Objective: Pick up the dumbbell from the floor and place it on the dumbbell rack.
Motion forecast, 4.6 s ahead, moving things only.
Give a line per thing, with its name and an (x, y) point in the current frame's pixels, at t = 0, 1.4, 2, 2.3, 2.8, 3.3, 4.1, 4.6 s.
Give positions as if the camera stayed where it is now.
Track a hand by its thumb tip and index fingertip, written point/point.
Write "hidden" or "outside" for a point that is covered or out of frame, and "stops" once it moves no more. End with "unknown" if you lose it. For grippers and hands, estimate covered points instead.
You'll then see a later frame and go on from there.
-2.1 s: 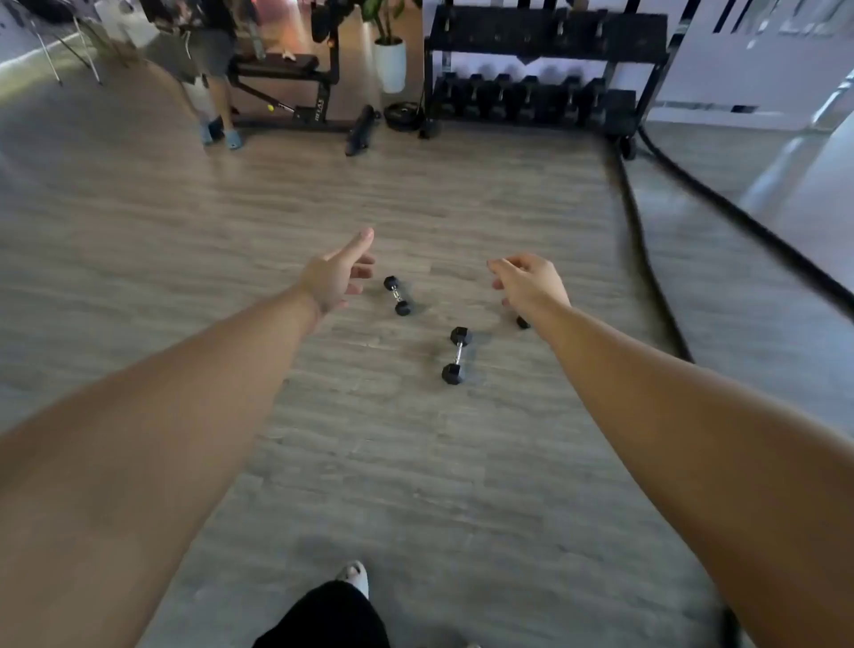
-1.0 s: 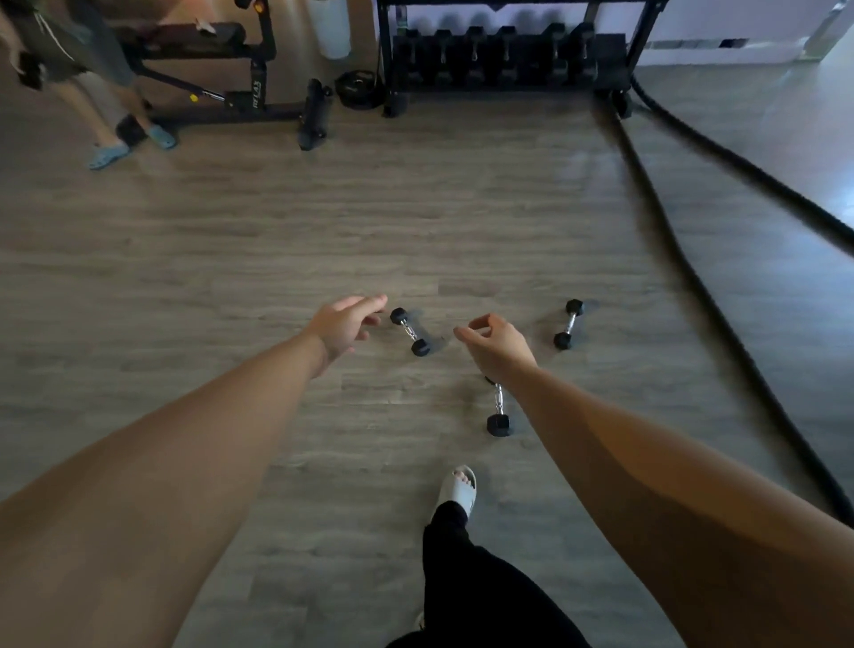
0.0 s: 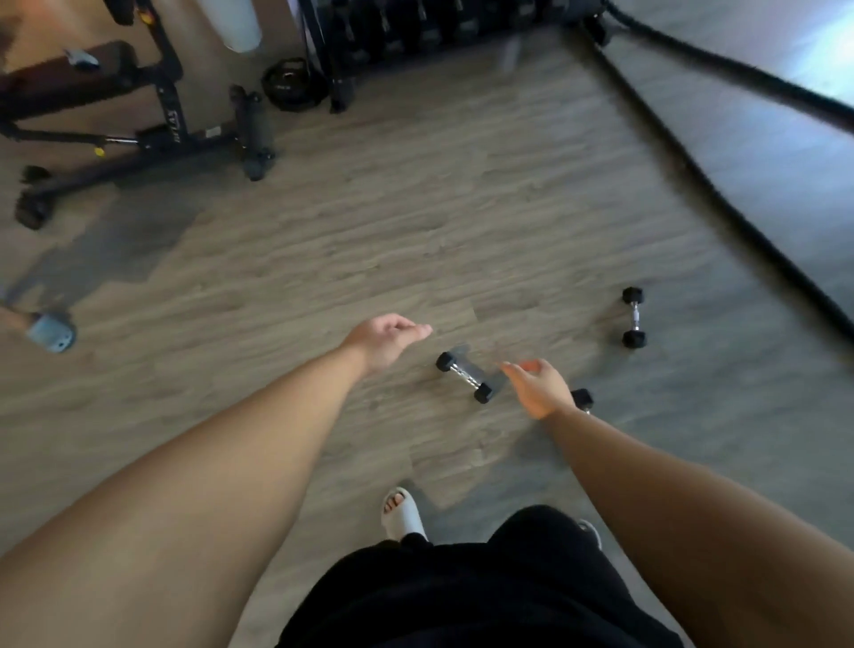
small black hex dumbbell: (464, 377) (462, 376) (450, 270) (418, 136) outside outside outside outside
left hand: (430, 324)/(420, 335) (456, 366)/(448, 359) (442, 253)/(436, 246) (414, 116)/(406, 107) outside outside outside outside
right hand: (500, 360)/(510, 376) (478, 376)/(485, 389) (468, 276)/(474, 289) (439, 153)/(448, 171) outside/(390, 13) outside outside outside

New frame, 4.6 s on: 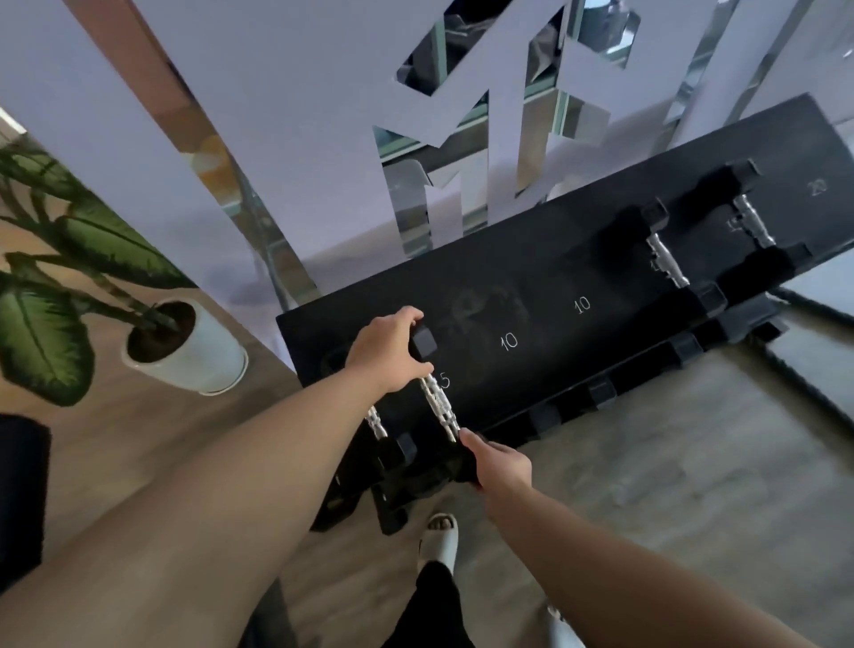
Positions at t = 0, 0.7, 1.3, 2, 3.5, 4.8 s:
small black hex dumbbell: (440, 404) (444, 368) (442, 379) (442, 379) (442, 379) hidden
medium black hex dumbbell: (375, 421) (375, 421) (375, 421) (370, 404) (577, 297) (608, 246)
left hand: (433, 363)/(419, 313) (433, 340)/(430, 307) (401, 352)/(391, 328) (352, 387)/(366, 346) (561, 277)/(574, 245) (669, 212)/(648, 220)
right hand: (458, 423)/(474, 439) (463, 387)/(490, 404) (417, 400)/(432, 413) (381, 428)/(416, 438) (590, 324)/(615, 335) (792, 275)/(794, 285)

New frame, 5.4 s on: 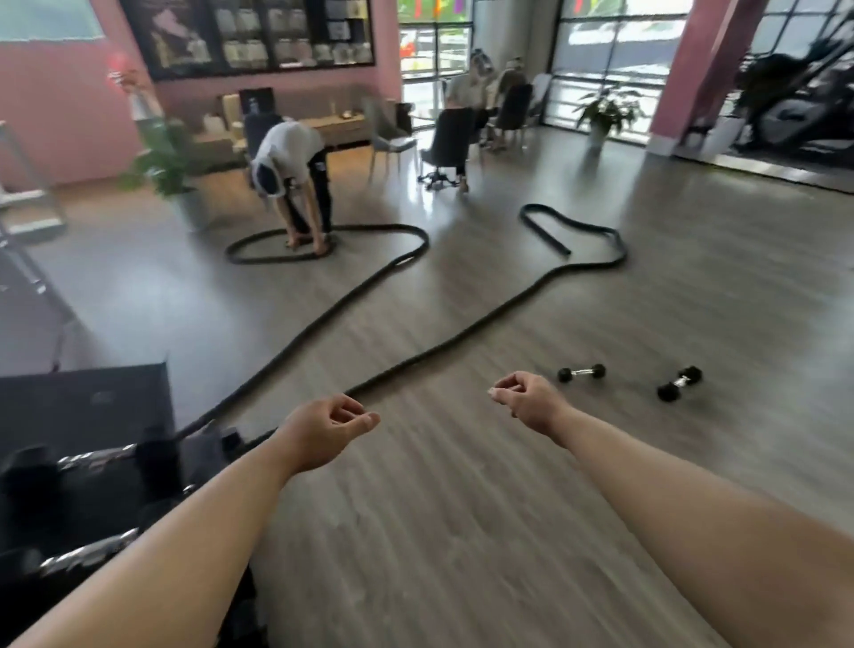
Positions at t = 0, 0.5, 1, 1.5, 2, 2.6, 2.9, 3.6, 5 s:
small black hex dumbbell: (582, 373) (582, 373) (582, 373) (582, 373) (582, 373) (582, 373) (582, 373) (589, 376) (630, 291)
left hand: (388, 412)/(374, 418) (650, 355)/(618, 360) (687, 319)/(660, 324) (659, 284)/(643, 290) (661, 267)/(648, 274) (630, 260)/(622, 265) (618, 282)/(610, 287) (583, 371)/(571, 372) (641, 279)/(619, 284)
right hand: (499, 396)/(506, 398) (722, 361)/(728, 362) (744, 321)/(750, 322) (714, 280)/(718, 282) (708, 263)/(712, 266) (669, 252)/(672, 258) (644, 277)/(647, 280) (597, 367)/(600, 369) (643, 277)/(631, 281)

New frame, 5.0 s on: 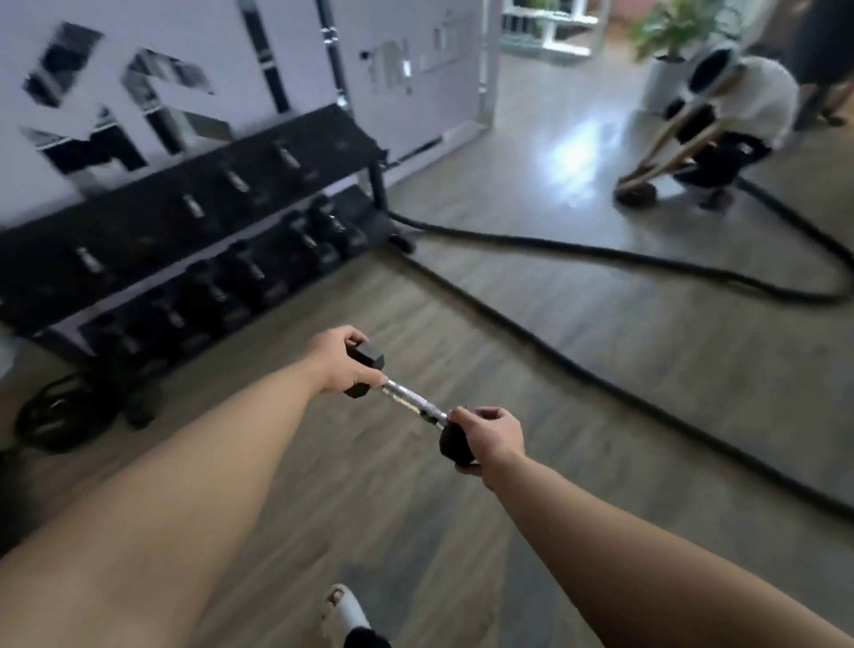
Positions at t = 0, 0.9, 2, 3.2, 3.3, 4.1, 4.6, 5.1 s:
small black hex dumbbell: (412, 402) (64, 344) outside outside (1, 272) outside outside (2, 275)
left hand: (378, 381)/(362, 348) (34, 338)/(19, 316) outside outside/(9, 261) (3, 278)/(13, 262) (2, 281)/(24, 265) (1, 270)/(29, 265) (0, 277)/(29, 266)
right hand: (436, 415)/(455, 414) (108, 346)/(133, 346) outside/(8, 284) (30, 297)/(59, 301) (37, 296)/(68, 299) (29, 288)/(53, 295) (11, 307)/(49, 300) (21, 319)/(49, 311)

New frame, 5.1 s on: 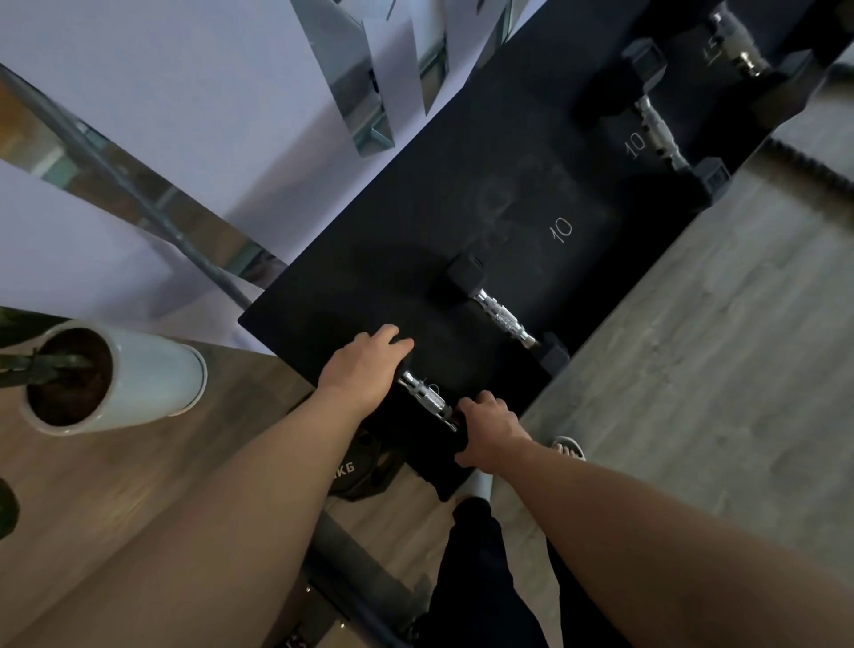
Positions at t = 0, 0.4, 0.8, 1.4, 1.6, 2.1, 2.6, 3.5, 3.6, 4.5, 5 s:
left hand: (377, 374)/(405, 332) (402, 398)/(407, 345) (548, 257)/(527, 263) outside outside unknown
right hand: (458, 461)/(462, 413) (467, 423)/(485, 386) (742, 301)/(735, 319) outside outside unknown

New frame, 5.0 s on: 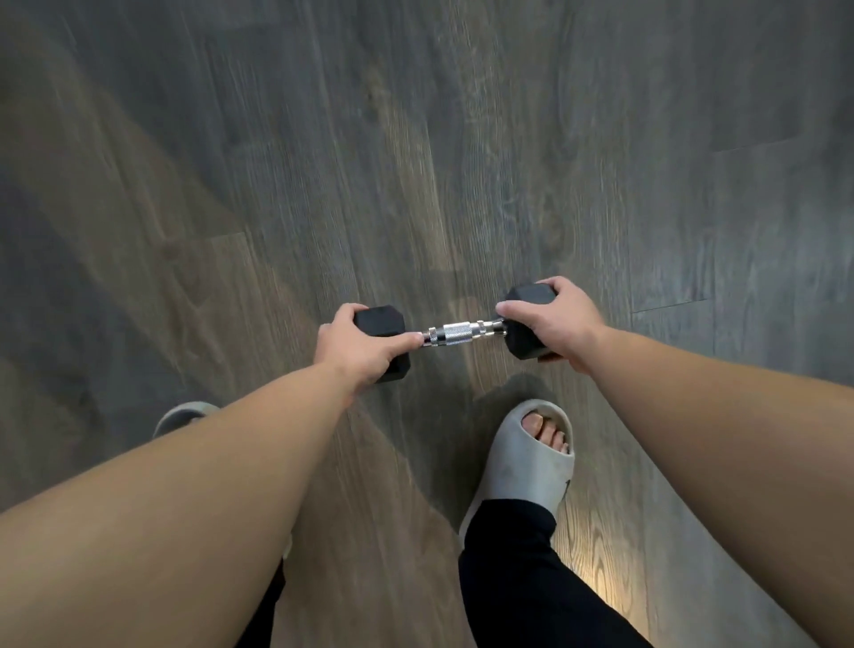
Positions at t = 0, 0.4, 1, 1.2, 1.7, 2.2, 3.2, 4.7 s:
medium black hex dumbbell: (456, 333) (402, 338) hidden hidden hidden hidden hidden hidden
left hand: (429, 334)/(375, 313) (341, 335)/(287, 303) unknown
right hand: (495, 307)/(525, 297) (463, 311)/(508, 300) unknown

